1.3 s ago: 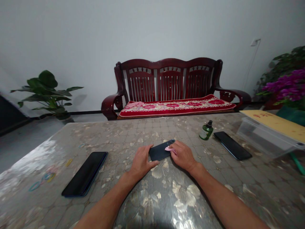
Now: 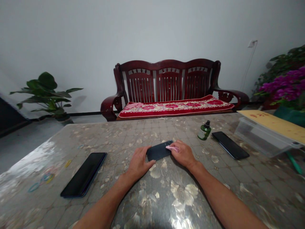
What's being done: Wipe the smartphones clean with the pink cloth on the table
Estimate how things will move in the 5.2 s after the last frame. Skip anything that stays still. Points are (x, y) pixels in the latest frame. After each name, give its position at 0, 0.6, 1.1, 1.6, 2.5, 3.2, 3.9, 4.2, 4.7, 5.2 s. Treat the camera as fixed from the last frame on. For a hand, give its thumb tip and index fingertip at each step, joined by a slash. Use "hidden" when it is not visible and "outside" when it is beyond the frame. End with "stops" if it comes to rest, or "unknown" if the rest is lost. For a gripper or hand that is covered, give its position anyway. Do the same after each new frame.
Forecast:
dark blue smartphone: (160, 151) (165, 150) (162, 146) (163, 147) (160, 149) (159, 150) (165, 158) stops
pink cloth: (171, 148) (178, 139) (179, 138) (176, 138) (169, 146) (172, 143) (169, 146) (167, 140) (161, 147) (172, 144)
left hand: (152, 161)/(152, 148) (162, 159)/(158, 147) (155, 150)/(156, 147) (155, 151)/(157, 147) (159, 158)/(157, 147) (147, 162)/(150, 148) (160, 170)/(160, 160) (162, 172)/(164, 161) stops
right hand: (172, 148)/(170, 149) (176, 139)/(176, 140) (177, 137)/(175, 139) (175, 138)/(174, 139) (174, 147)/(170, 147) (174, 144)/(172, 145) (173, 146)/(168, 147) (169, 140)/(167, 140) (165, 145)/(162, 147) (175, 144)/(173, 146)

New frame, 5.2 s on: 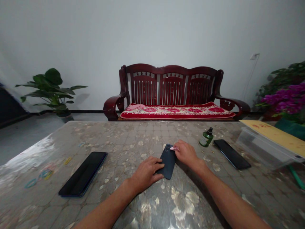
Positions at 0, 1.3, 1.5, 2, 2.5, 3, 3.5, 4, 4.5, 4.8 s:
dark blue smartphone: (167, 162) (170, 159) (169, 159) (167, 154) (166, 155) (164, 156) stops
pink cloth: (173, 148) (182, 146) (183, 145) (182, 145) (180, 148) (170, 152) (168, 151) (164, 149) (162, 150) (165, 150)
left hand: (163, 176)/(166, 167) (156, 153)/(172, 149) (161, 153)/(178, 150) (154, 157)/(160, 144) (157, 168)/(158, 148) (156, 166)/(156, 147) stops
right hand: (177, 149)/(174, 151) (181, 145)/(179, 144) (183, 144)/(181, 143) (183, 144)/(180, 143) (181, 148)/(177, 148) (175, 153)/(170, 152) (172, 152)/(168, 151) (168, 149)/(165, 150) stops

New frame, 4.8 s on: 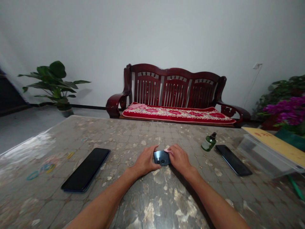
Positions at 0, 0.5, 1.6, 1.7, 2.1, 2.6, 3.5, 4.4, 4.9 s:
dark blue smartphone: (165, 158) (164, 158) (167, 157) (166, 157) (166, 156) (168, 157) (167, 154) (170, 155) (171, 155)
pink cloth: (168, 151) (163, 152) (175, 157) (171, 158) (169, 163) (177, 156) (179, 152) (186, 150) (186, 148)
left hand: (158, 167)/(158, 147) (158, 167)/(158, 146) (158, 166)/(158, 148) (158, 166)/(159, 148) (158, 165)/(158, 148) (158, 165)/(160, 151) (159, 157)/(161, 151) (159, 162)/(161, 152) (159, 164)/(161, 152)
right hand: (172, 152)/(168, 152) (168, 152)/(164, 153) (178, 157)/(174, 157) (174, 158)/(170, 159) (174, 160)/(169, 162) (181, 156)/(175, 156) (181, 155)/(177, 152) (185, 149)/(184, 153) (183, 147)/(183, 150)

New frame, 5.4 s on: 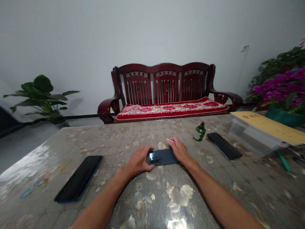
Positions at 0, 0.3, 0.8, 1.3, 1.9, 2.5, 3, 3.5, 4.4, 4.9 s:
dark blue smartphone: (163, 157) (164, 157) (170, 152) (171, 142) (155, 144) (156, 146) (156, 146) (154, 143) (161, 148) (166, 152)
pink cloth: (170, 141) (168, 142) (174, 140) (176, 138) (173, 140) (160, 149) (162, 148) (167, 146) (165, 147) (171, 140)
left hand: (151, 166)/(153, 151) (152, 166)/(156, 149) (163, 156)/(160, 131) (181, 151)/(175, 139) (142, 139)/(153, 137) (146, 140)/(158, 137) (145, 139)/(156, 138) (146, 137)/(157, 134) (152, 138)/(169, 142) (157, 140)/(173, 146)
right hand: (169, 141)/(169, 143) (169, 143)/(168, 144) (176, 140)/(174, 142) (176, 138)/(174, 141) (173, 139)/(172, 140) (165, 150)/(160, 149) (166, 149)/(161, 149) (170, 148)/(165, 146) (169, 147)/(165, 148) (174, 141)/(170, 141)

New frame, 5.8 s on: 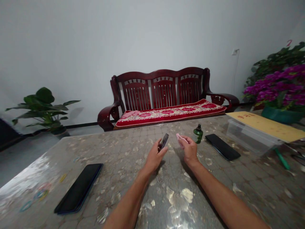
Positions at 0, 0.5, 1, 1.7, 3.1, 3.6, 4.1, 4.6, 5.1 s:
dark blue smartphone: (163, 143) (162, 154) (161, 155) (162, 156) (156, 160) (156, 160) (156, 161) stops
pink cloth: (181, 139) (175, 143) (171, 147) (170, 148) (165, 153) (166, 151) (162, 151) (157, 153) (155, 155)
left hand: (165, 148)/(163, 141) (173, 160)/(163, 146) (170, 161)/(162, 148) (171, 162)/(161, 148) (152, 174)/(146, 152) (151, 172)/(146, 152) stops
right hand: (179, 138)/(178, 138) (172, 142)/(172, 143) (169, 146)/(168, 147) (169, 148)/(169, 149) (167, 153)/(165, 154) (168, 151)/(166, 152) (164, 151)/(163, 152) (159, 153)/(158, 155) (158, 155)/(157, 156)

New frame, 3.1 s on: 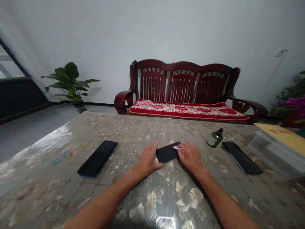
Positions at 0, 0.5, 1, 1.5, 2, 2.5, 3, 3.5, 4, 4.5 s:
pink cloth: (178, 148) (179, 146) (175, 145) (170, 146) (167, 148) (168, 151) (182, 147) (183, 147) (177, 143) (183, 142)
left hand: (162, 164)/(159, 142) (161, 162)/(159, 143) (161, 163)/(159, 142) (161, 163)/(159, 142) (160, 162)/(159, 142) (161, 161)/(158, 142) (160, 162)/(159, 142) (160, 162)/(159, 143) (160, 162)/(160, 144) (161, 158)/(162, 151)
right hand: (180, 149)/(178, 149) (181, 147)/(179, 148) (177, 146)/(175, 147) (172, 147)/(170, 148) (170, 148)/(168, 149) (170, 150)/(169, 152) (184, 147)/(182, 149) (183, 148)/(182, 149) (179, 144)/(178, 145) (185, 142)/(182, 142)

